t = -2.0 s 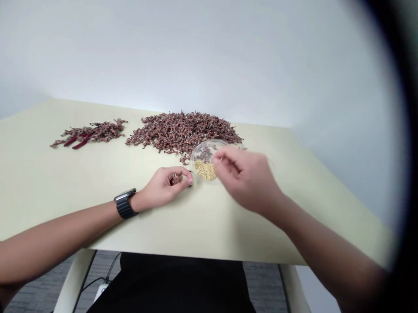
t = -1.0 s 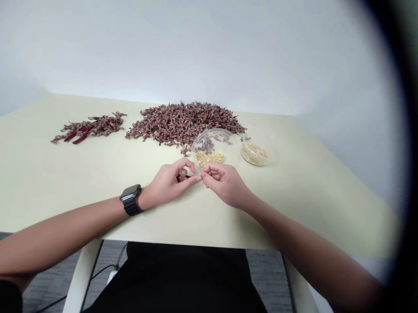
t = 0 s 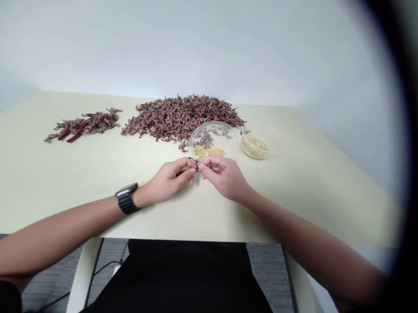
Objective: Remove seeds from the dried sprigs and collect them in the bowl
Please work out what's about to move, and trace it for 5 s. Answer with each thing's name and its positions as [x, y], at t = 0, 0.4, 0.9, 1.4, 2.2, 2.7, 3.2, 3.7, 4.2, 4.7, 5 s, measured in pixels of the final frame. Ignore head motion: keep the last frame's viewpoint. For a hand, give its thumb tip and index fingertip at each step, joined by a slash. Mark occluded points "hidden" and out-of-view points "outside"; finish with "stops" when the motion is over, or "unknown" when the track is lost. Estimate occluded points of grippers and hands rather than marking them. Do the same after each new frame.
small reddish-brown sprig: [195, 165] [190, 169] [191, 171] [192, 176] [195, 171] [191, 177] [190, 170] [194, 169] [192, 168] [194, 166] [196, 167]
left hand: [196, 171]/[194, 177] [190, 169]/[181, 177] [190, 168]/[186, 182] [192, 171]/[189, 190] [197, 177]/[190, 186] [192, 174]/[187, 191] [188, 162]/[191, 176] [195, 167]/[190, 180] [193, 175]/[194, 165] [191, 171]/[192, 164] [192, 173]/[194, 167]
right hand: [201, 168]/[201, 174] [199, 172]/[200, 178] [199, 174]/[200, 180] [199, 176]/[199, 182] [198, 176]/[199, 183] [194, 175]/[203, 174] [194, 177]/[193, 167] [193, 177]/[194, 168] [195, 174]/[198, 167] [212, 156]/[206, 154] [206, 161]/[201, 160]

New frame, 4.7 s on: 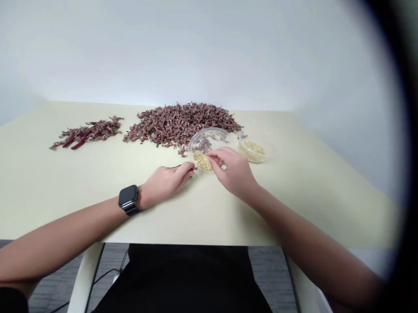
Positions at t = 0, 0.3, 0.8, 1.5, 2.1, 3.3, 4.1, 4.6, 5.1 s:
wide clear plastic bowl: [210, 146] [210, 146] [210, 146] [210, 146] [213, 150] [275, 122] [275, 134] [272, 133] [271, 133]
right hand: [211, 160]/[205, 158] [205, 165]/[201, 165] [207, 160]/[205, 163] [212, 153]/[211, 156] [226, 146]/[222, 148] [297, 122]/[293, 123] [298, 134]/[296, 134] [290, 131]/[290, 133] [285, 131]/[283, 135]

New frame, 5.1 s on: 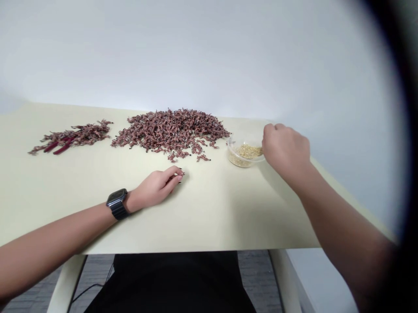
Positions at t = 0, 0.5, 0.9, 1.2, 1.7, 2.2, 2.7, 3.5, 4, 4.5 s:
wide clear plastic bowl: [255, 140] [255, 138] [247, 140] [257, 128] [263, 126] [225, 140] [198, 169] [200, 174] stops
small clear tub of golden bits: [245, 156] [245, 156] [245, 156] [245, 156] [245, 156] [245, 156] [245, 156] [242, 153] [242, 153] [233, 151]
small reddish-brown sprig: [181, 174] [182, 174] [181, 173] [183, 174] [182, 174] [176, 167] [168, 159] stops
left hand: [180, 178]/[181, 178] [180, 178]/[181, 178] [180, 178]/[181, 179] [181, 179]/[182, 179] [181, 178]/[183, 179] [176, 171]/[178, 171] [169, 160]/[170, 163] stops
right hand: [268, 138]/[266, 141] [277, 136]/[269, 136] [255, 136]/[253, 138] [245, 141]/[241, 142] [255, 136]/[249, 136] [246, 133]/[247, 137] [216, 163]/[216, 166] [255, 149]/[255, 150] [252, 149]/[254, 151] [245, 143]/[248, 144]

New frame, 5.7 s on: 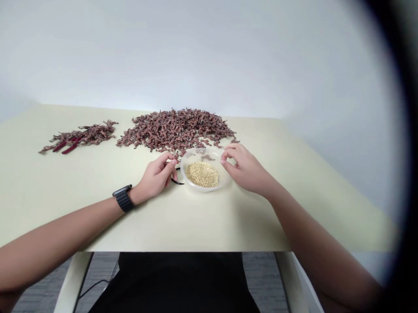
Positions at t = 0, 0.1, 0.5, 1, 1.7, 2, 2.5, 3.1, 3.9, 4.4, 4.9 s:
wide clear plastic bowl: [203, 177] [203, 176] [219, 171] [242, 161] stops
small clear tub of golden bits: [202, 170] [203, 170] [218, 166] [240, 157] stops
small reddish-brown sprig: [176, 159] [176, 159] [175, 158] [177, 159] [190, 173] stops
left hand: [177, 161]/[176, 165] [177, 161]/[176, 165] [178, 161]/[176, 166] [179, 162]/[179, 166] [192, 175]/[192, 181] [193, 177]/[193, 183] [193, 178]/[193, 182] [192, 177]/[194, 184] [194, 180]/[199, 179] [191, 180]/[197, 175] [193, 180]/[199, 174]
right hand: [224, 161]/[224, 163] [223, 162]/[223, 166] [235, 163]/[237, 166] [247, 140]/[246, 142] [199, 170]/[199, 173] [197, 176]/[195, 178] [197, 175]/[196, 178] [198, 178]/[195, 178] [198, 175]/[196, 177] [193, 170]/[195, 175] [193, 172]/[194, 180]

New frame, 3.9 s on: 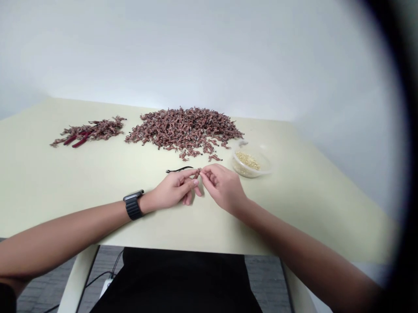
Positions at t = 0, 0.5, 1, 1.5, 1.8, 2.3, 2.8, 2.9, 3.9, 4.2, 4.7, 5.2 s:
left hand: [201, 181]/[205, 179] [198, 180]/[203, 175] [199, 181]/[205, 175] [199, 184]/[203, 188] [200, 182]/[207, 178] [200, 183]/[206, 178] [199, 185]/[206, 172] [199, 183]/[207, 174] [200, 185]/[208, 176] [199, 184]/[207, 175] [198, 185]/[204, 184] [200, 184]/[206, 187]
right hand: [205, 176]/[202, 178] [199, 170]/[201, 175] [199, 172]/[200, 180] [199, 175]/[204, 180] [202, 174]/[203, 180] [202, 176]/[204, 184] [201, 173]/[203, 181] [201, 174]/[204, 182] [202, 175]/[204, 184] stops

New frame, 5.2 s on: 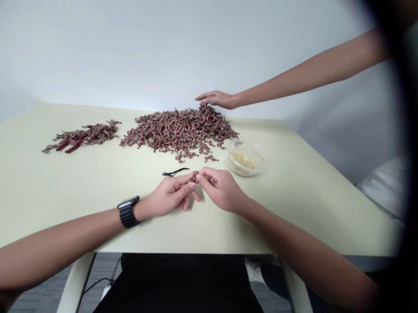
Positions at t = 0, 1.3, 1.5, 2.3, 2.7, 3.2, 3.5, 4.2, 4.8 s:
left hand: [196, 186]/[203, 188] [196, 184]/[199, 196] [196, 186]/[201, 190] [199, 187]/[199, 200] [199, 189]/[202, 201] [196, 190]/[203, 193] [197, 186]/[203, 189] [195, 182]/[199, 188] [195, 181]/[198, 186]
right hand: [198, 178]/[203, 187] [198, 183]/[204, 190] [197, 179]/[205, 190] [200, 190]/[204, 194] [198, 192]/[203, 196] [198, 184]/[202, 191] [198, 183]/[204, 191] [259, 158]/[256, 171] [293, 191]/[294, 191]

